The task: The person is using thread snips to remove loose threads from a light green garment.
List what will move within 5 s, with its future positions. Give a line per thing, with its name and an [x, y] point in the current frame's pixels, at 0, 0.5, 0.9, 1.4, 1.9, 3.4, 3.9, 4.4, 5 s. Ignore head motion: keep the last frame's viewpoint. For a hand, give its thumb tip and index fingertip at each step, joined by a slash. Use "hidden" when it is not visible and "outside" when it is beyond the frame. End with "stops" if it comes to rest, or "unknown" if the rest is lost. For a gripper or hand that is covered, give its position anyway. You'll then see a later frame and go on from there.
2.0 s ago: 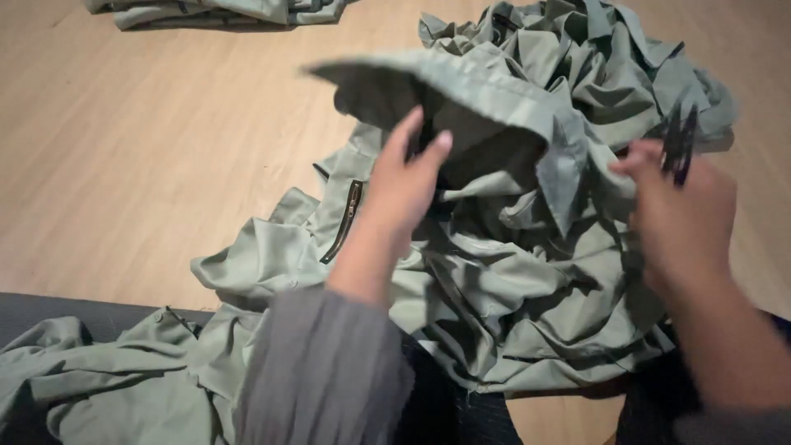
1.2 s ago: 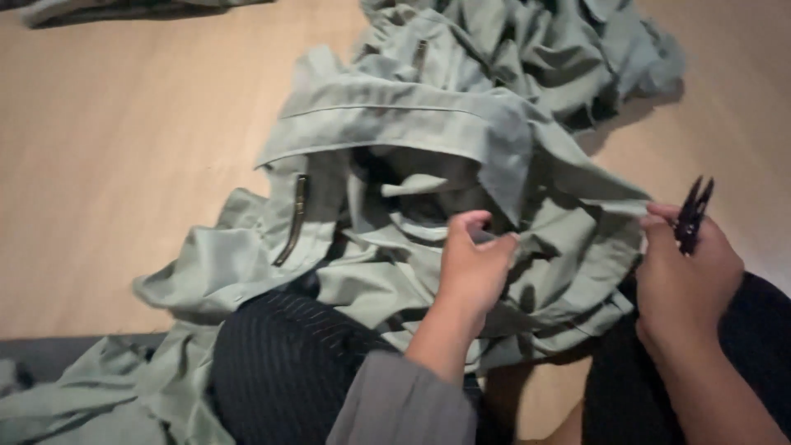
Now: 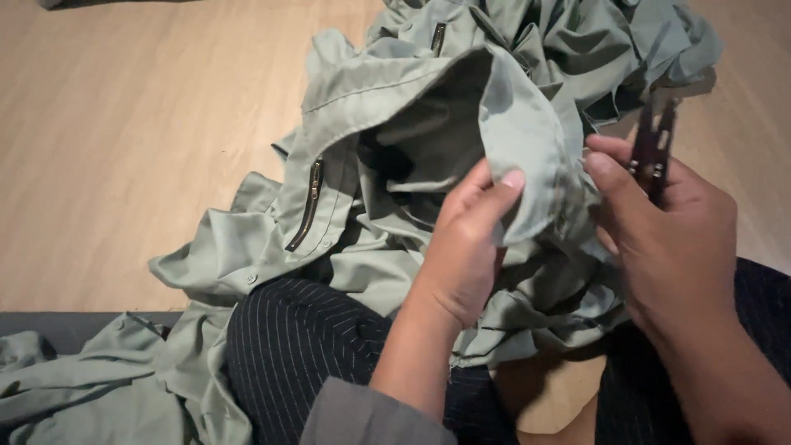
black thread snips: [651, 151] [608, 141] [701, 152] [648, 173] [664, 170] [629, 199] [627, 194] [628, 193] [635, 198]
light green collared shirt: [414, 210] [401, 219] [400, 221] [403, 220] [405, 217] [428, 211] stops
left hand: [518, 176]/[538, 147] [511, 197]/[537, 177] [491, 156]/[511, 129] [574, 151]/[542, 141] [476, 159]/[501, 153] [592, 180]/[586, 194] [589, 181]/[586, 185] [587, 180]/[586, 185] [587, 167]/[594, 182]
right hand: [591, 155]/[585, 147] [575, 145]/[583, 178] [659, 143]/[644, 180] [578, 201]/[585, 174] [578, 185]/[591, 166] [615, 218]/[595, 241] [611, 216]/[599, 248] [615, 214]/[609, 251] [616, 221]/[597, 243]

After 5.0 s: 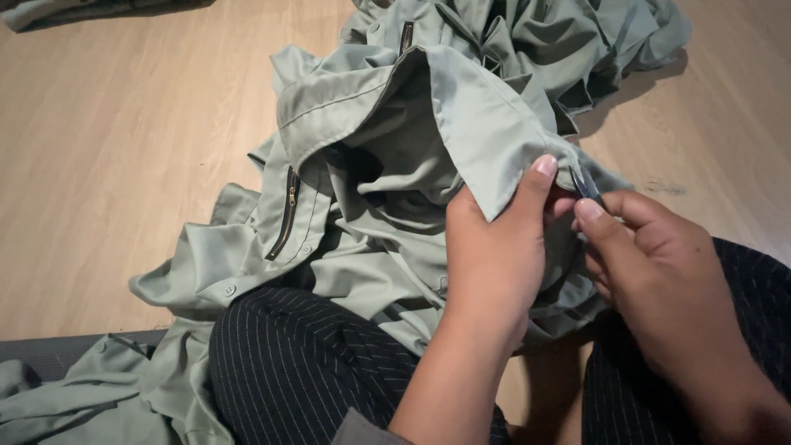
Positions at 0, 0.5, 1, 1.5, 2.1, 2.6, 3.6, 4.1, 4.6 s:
black thread snips: [587, 188] [582, 190] [580, 183] [588, 182] [589, 186] [560, 267] [524, 366] stops
light green collared shirt: [395, 211] [396, 211] [395, 210] [395, 212] [393, 212] [392, 203] [376, 211] [365, 213] [365, 211]
left hand: [545, 158]/[554, 172] [549, 161]/[556, 173] [551, 163]/[559, 177] [553, 169]/[562, 185] [546, 164]/[555, 187] [495, 139]/[500, 134] [498, 163]/[508, 157] [432, 161]/[472, 146] [429, 151]/[464, 135]
right hand: [581, 210]/[565, 232] [578, 211]/[558, 223] [574, 202]/[584, 247] [583, 198]/[567, 233] [583, 210]/[565, 232] [519, 328]/[514, 342] [574, 233]/[548, 163] [547, 218]/[563, 172] [532, 231]/[570, 176]

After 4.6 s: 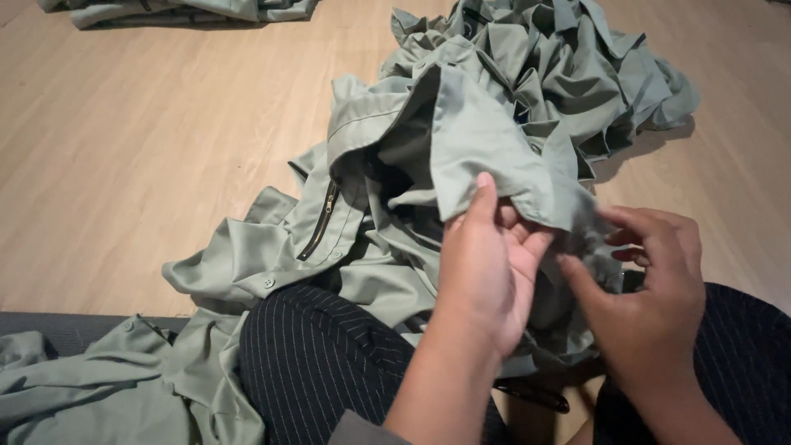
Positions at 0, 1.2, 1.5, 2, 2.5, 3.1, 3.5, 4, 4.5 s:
light green collared shirt: [418, 225] [417, 228] [425, 219] [427, 225] [405, 212] [415, 220] [418, 220] [422, 225] [425, 234]
left hand: [485, 178]/[513, 169] [500, 189]/[487, 178] [619, 114]/[623, 76] [373, 204]/[324, 170] [510, 157]/[503, 119] [587, 220]/[596, 186] [531, 253]/[503, 210] [511, 245]/[515, 233] [564, 244]/[551, 219]
right hand: [565, 259]/[606, 214] [599, 244]/[600, 234] [572, 222]/[568, 223] [536, 194]/[551, 211] [527, 171]/[516, 155] [592, 177]/[587, 193] [592, 192]/[603, 213] [578, 179]/[548, 176] [569, 189]/[548, 190]

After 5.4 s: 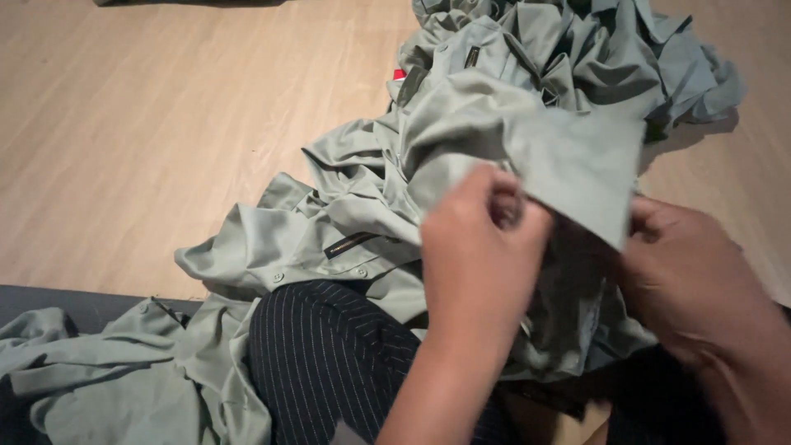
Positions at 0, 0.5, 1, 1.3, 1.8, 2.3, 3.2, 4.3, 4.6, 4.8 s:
light green collared shirt: [418, 232] [436, 227] [434, 220] [438, 220] [444, 223] [442, 226] [437, 233] [449, 234] stops
left hand: [530, 212]/[529, 207] [558, 215]/[598, 184] [548, 215]/[590, 191] [579, 206]/[596, 199] [609, 212]/[597, 212] [556, 198]/[559, 196] [565, 234]/[557, 212] [604, 238]/[589, 244] [585, 241]/[589, 245] [593, 242]/[595, 251]
right hand: [576, 242]/[558, 226] [614, 201]/[604, 193] [598, 209]/[576, 172] [606, 210]/[573, 200] [623, 213]/[591, 181] [642, 220]/[628, 189] [624, 204]/[630, 192] [594, 240]/[589, 240] [603, 240]/[601, 228] [608, 232]/[609, 223]

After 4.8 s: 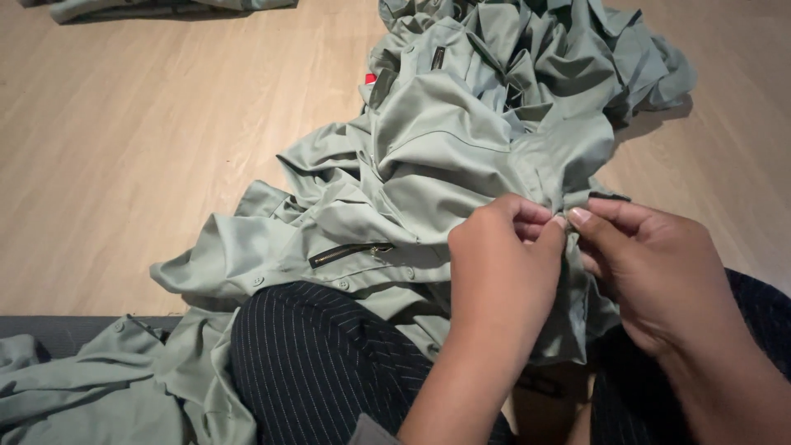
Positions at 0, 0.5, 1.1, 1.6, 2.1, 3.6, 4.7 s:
left hand: [554, 223]/[557, 231] [539, 222]/[538, 211] [550, 232]/[544, 241] [546, 257]/[527, 283] [532, 275]/[515, 261] [527, 247]/[521, 246] [539, 255]/[523, 258]
right hand: [569, 214]/[571, 206] [566, 228]/[567, 210] [551, 242]/[556, 231] [547, 270]/[550, 249] [541, 287]/[547, 257] [542, 253]/[541, 250] [548, 267]/[545, 261]

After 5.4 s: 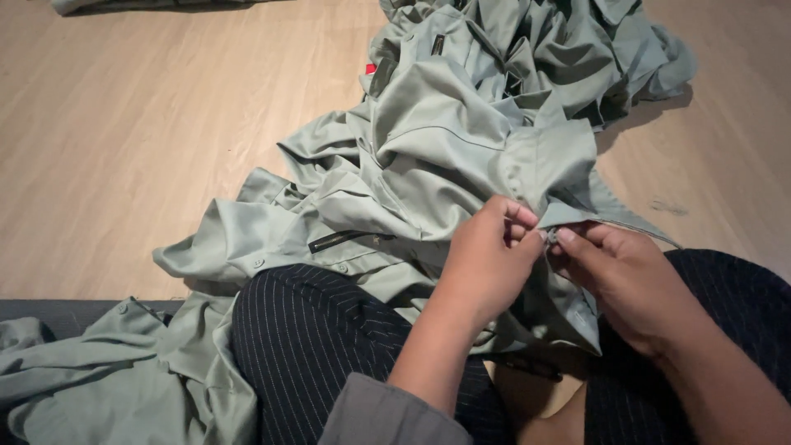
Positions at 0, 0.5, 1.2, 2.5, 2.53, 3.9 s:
left hand: [536, 233]/[536, 230] [534, 227]/[533, 225] [538, 206]/[536, 210] [522, 204]/[509, 212] [519, 203]/[509, 211] [542, 197]/[578, 187]
right hand: [559, 236]/[545, 243] [559, 231]/[552, 248] [554, 220]/[551, 213] [538, 250]/[539, 230] [539, 249]/[539, 231] [551, 249]/[562, 218]

